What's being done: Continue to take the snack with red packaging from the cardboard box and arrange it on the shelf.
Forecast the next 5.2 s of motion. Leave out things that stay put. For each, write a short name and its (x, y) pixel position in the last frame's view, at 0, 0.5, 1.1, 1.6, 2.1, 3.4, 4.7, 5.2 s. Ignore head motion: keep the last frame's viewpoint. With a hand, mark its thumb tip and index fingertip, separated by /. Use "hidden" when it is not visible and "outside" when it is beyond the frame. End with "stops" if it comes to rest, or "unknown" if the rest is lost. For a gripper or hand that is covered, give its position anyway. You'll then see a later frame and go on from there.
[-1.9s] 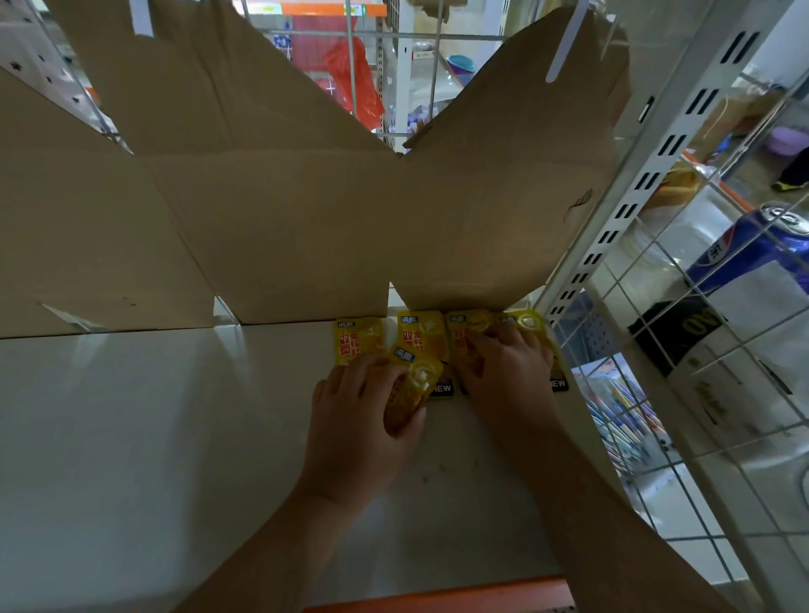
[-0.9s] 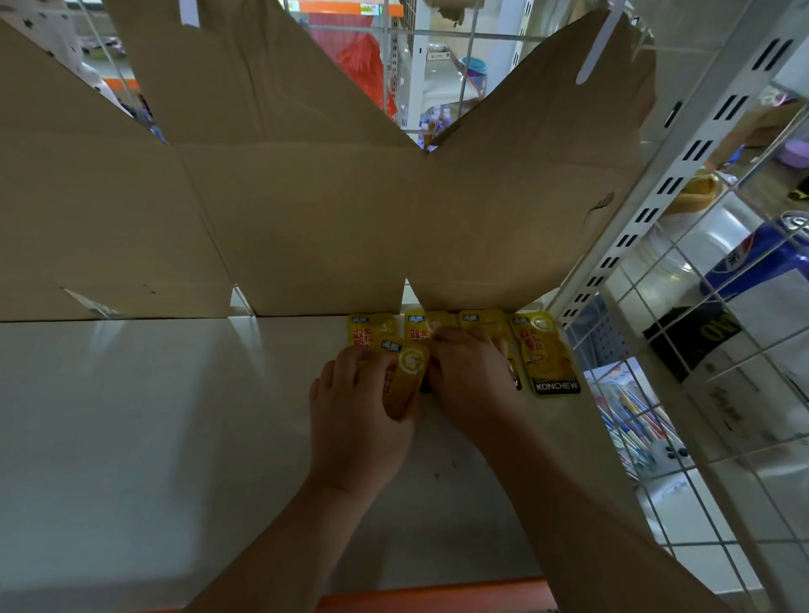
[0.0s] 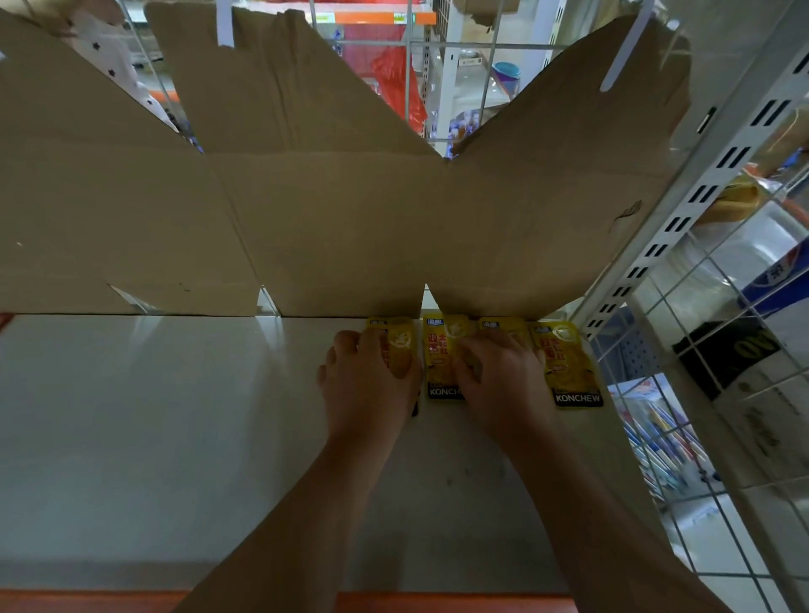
yellow snack packet: (397, 350) (400, 351) (400, 351) (399, 351) (395, 368) stops
left hand: (417, 357)/(382, 335) (423, 361)/(385, 337) (420, 362)/(381, 336) (423, 354)/(382, 336) (379, 349)/(352, 312) unknown
right hand: (461, 362)/(461, 351) (466, 357)/(465, 352) (444, 376)/(453, 370) (436, 373)/(449, 367) (407, 349)/(420, 327) unknown

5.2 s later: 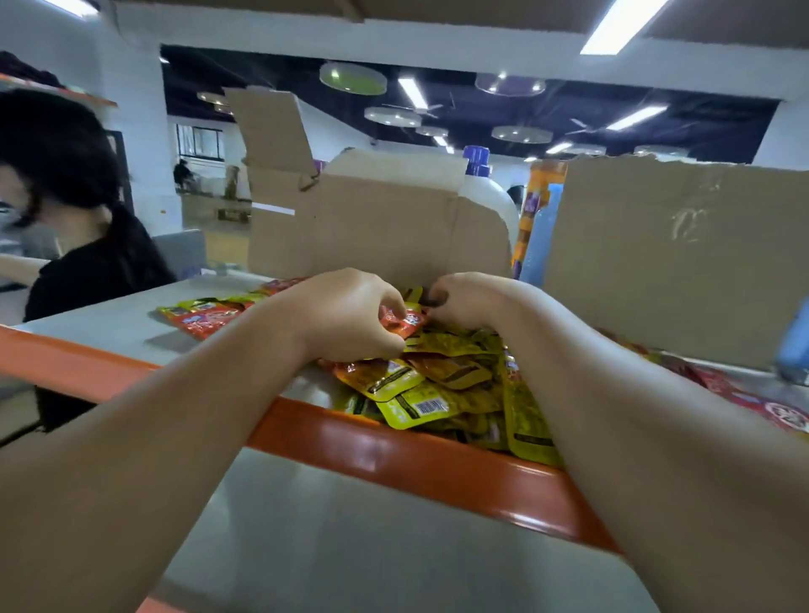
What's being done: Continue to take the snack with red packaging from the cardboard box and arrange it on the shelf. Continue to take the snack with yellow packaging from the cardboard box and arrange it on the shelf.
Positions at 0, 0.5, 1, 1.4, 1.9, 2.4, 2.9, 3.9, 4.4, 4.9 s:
red snack packet: (401, 321) (392, 291) (389, 314) (392, 305) (484, 265) outside outside outside outside outside
red snack packet: hidden hidden (492, 332) (499, 312) (612, 289) outside outside outside outside outside
left hand: (398, 339)/(409, 316) (374, 296)/(394, 279) (380, 321)/(380, 277) (384, 319)/(381, 293) (488, 292)/(482, 262) outside outside outside outside outside
right hand: (424, 316)/(436, 317) (436, 316)/(447, 313) (461, 336)/(485, 327) (479, 316)/(484, 302) (609, 301)/(616, 288) outside outside outside outside outside

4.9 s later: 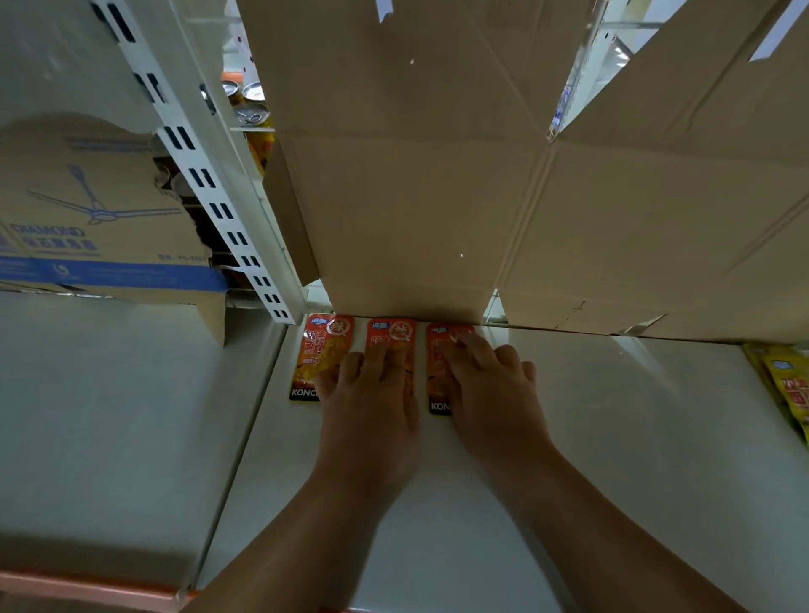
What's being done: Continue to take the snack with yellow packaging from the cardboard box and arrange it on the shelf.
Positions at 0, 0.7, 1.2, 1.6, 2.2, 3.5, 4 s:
left hand: (401, 383)/(394, 353) (400, 386)/(394, 355) (415, 383)/(400, 346) (393, 406)/(342, 350) unknown
right hand: (452, 376)/(448, 344) (449, 374)/(447, 349) (449, 377)/(456, 344) (419, 380)/(420, 324) unknown

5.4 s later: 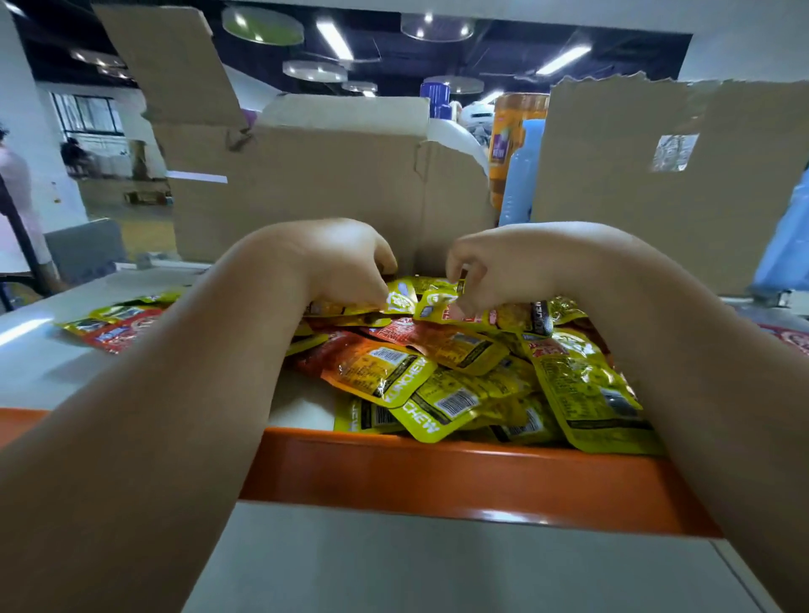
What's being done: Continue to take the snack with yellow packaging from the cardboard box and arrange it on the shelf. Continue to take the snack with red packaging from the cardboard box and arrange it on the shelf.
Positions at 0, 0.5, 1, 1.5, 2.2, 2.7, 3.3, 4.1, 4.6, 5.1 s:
yellow snack packet: (379, 301) (372, 295) (436, 233) outside outside outside outside outside stops
yellow snack packet: (453, 307) (453, 291) (509, 214) outside outside outside outside outside outside outside
left hand: (377, 301)/(396, 287) (386, 309)/(398, 271) (425, 266)/(427, 226) outside outside outside outside outside outside outside
right hand: (446, 314)/(453, 284) (460, 301)/(459, 283) (512, 240)/(525, 218) outside outside outside outside outside outside outside

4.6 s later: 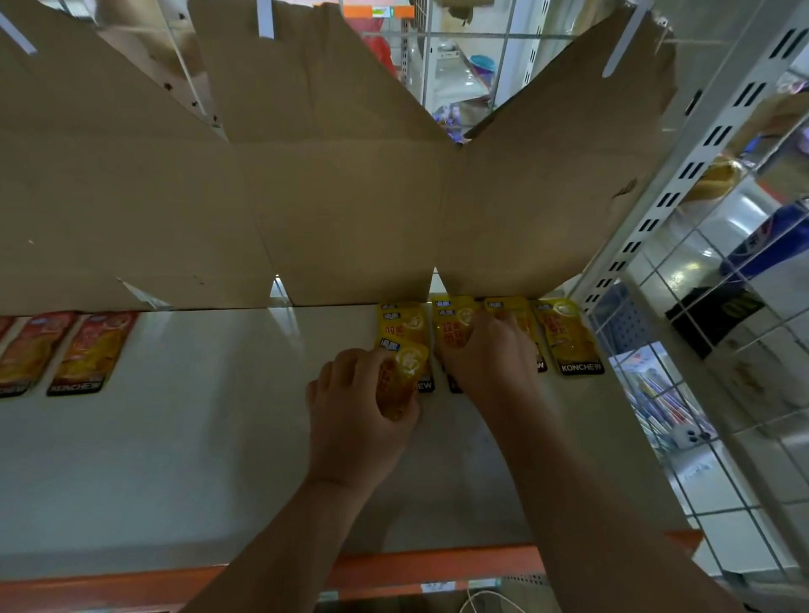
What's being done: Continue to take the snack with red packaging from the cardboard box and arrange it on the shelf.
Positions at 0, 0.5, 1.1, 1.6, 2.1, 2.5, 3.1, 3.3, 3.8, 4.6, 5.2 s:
yellow snack packet: (401, 372) (397, 375) (476, 395) (550, 384) (565, 326) (572, 323) (574, 325) (575, 326) (577, 331) (581, 458) hidden
yellow snack packet: (455, 329) (455, 329) (465, 344) (465, 344) (465, 344) (465, 344) (465, 344) (465, 344) (465, 344) hidden hidden
left hand: (413, 395)/(389, 357) (414, 396)/(390, 358) (469, 460)/(457, 409) (488, 465)/(479, 417) (472, 454)/(462, 412) (473, 450)/(461, 408) (474, 450)/(463, 409) (474, 451)/(462, 408) (473, 445)/(462, 395) outside unknown
right hand: (434, 337)/(468, 337) (444, 334)/(472, 337) (450, 423)/(483, 382) (517, 409)/(556, 367) (502, 344)/(537, 332) (493, 338)/(530, 324) (488, 338)/(526, 324) (489, 333)/(528, 321) (496, 344)/(521, 338) (93, 348)/(124, 223) unknown

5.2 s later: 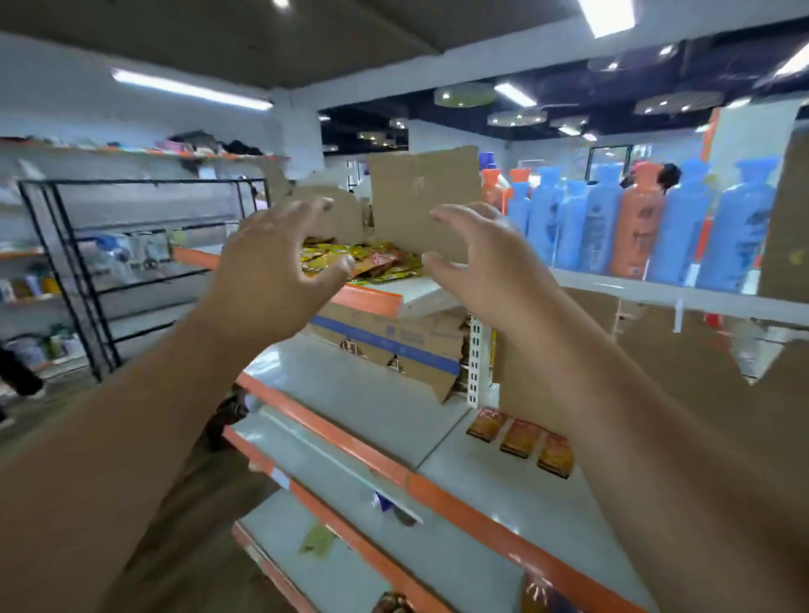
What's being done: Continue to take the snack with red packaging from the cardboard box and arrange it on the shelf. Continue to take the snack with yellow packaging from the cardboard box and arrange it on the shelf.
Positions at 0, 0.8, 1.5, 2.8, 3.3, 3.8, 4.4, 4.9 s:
red snack packet: hidden hidden hidden (272, 245) (268, 236) (277, 209) (396, 246) (540, 334)
red snack packet: hidden hidden hidden (295, 250) (292, 239) (309, 205) (457, 264) (595, 372)
left hand: (348, 254)/(329, 200) (276, 226)/(267, 202) (262, 232)/(261, 220) (269, 247)/(276, 238) (267, 241)/(271, 232) (276, 218)/(280, 208) (390, 264)/(397, 248) (534, 355)/(534, 333)
right hand: (425, 252)/(433, 205) (313, 206)/(314, 200) (283, 233)/(296, 231) (287, 251)/(302, 242) (287, 244)/(296, 235) (305, 211)/(315, 205) (449, 271)/(461, 269) (582, 377)/(603, 379)

